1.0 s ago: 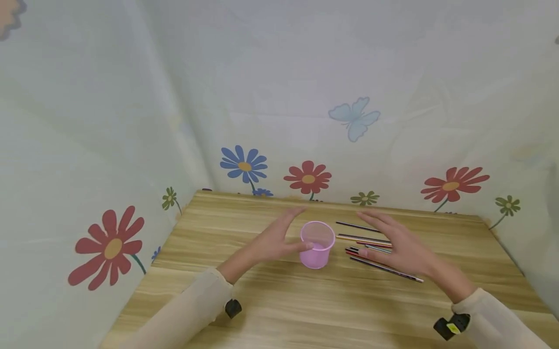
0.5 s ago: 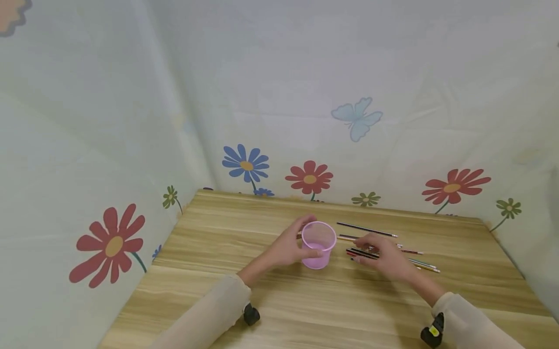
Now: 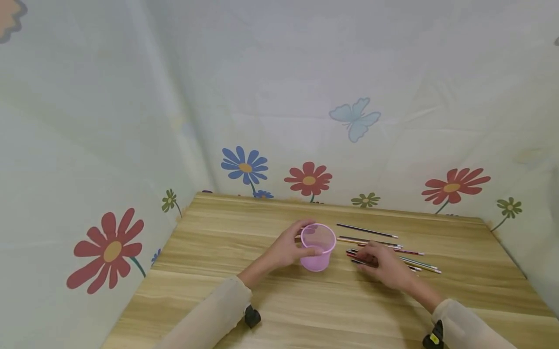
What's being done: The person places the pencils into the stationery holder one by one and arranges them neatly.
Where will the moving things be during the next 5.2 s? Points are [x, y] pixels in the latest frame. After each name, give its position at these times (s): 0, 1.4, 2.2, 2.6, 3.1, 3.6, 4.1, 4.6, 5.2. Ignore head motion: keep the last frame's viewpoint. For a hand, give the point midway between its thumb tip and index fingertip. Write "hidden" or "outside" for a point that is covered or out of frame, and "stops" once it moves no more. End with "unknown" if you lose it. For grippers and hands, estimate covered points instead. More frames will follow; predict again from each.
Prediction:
dark blue striped pencil: hidden [386, 284] [383, 262] [369, 220] [343, 197] [322, 223] [319, 232] stops
right hand: [349, 260] [344, 271] [347, 234] [350, 191] [337, 167] [319, 189] [317, 201] [317, 204] [322, 208]

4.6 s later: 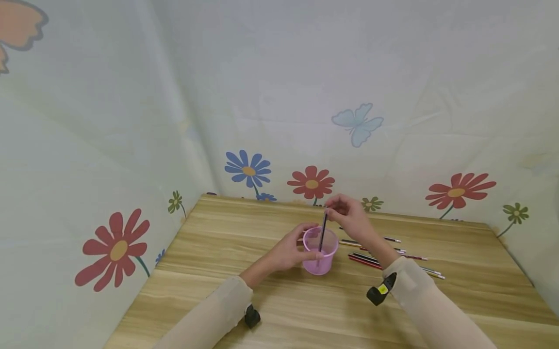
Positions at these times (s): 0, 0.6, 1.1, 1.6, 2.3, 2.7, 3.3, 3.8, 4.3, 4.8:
red striped pencil: [383, 269] [383, 269] [383, 269] [383, 271] [383, 274] [384, 281] [384, 282] [382, 265] [363, 240] [343, 218]
right hand: [319, 208] [324, 212] [335, 228] [349, 253] [348, 262] [349, 268] [349, 267] [352, 242] [348, 215] [340, 191]

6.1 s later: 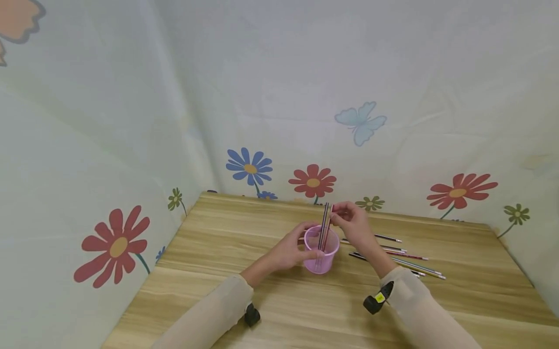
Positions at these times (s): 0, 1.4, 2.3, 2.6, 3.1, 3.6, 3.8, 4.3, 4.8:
right hand: [324, 212] [350, 239] [351, 256] [350, 259] [351, 259] [351, 259] [351, 259] [350, 257] [354, 245]

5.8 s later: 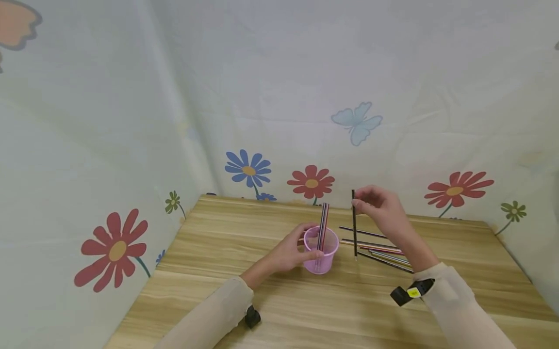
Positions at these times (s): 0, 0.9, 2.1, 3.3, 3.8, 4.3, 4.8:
black pencil: [355, 225] [331, 225] [326, 235] stops
right hand: [346, 200] [330, 201] [324, 214] [355, 251] [350, 255] [347, 259] [347, 260]

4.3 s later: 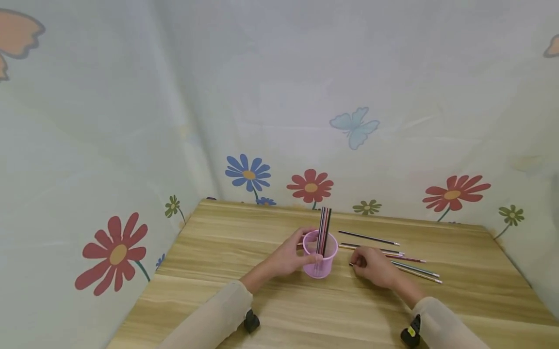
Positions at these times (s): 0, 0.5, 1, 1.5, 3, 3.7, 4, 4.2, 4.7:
black pencil: [386, 273] [385, 273] [386, 273] [386, 274] [375, 254] [346, 217] [332, 216] [327, 223] [319, 234]
right hand: [346, 263] [346, 263] [346, 264] [346, 264] [349, 226] [347, 190] [336, 190] [329, 194] [318, 207]

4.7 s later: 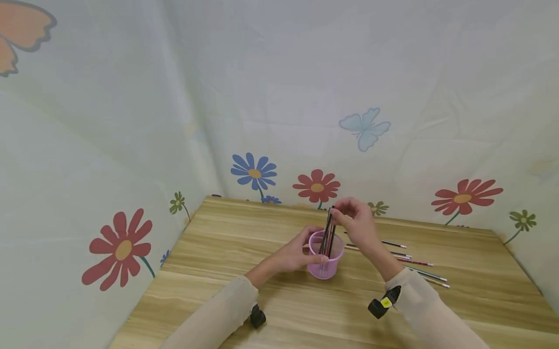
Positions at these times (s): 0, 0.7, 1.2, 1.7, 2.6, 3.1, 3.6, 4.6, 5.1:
right hand: [325, 208] [324, 213] [324, 216] [341, 217] [371, 256] [371, 260] [366, 266] [365, 265] [364, 254]

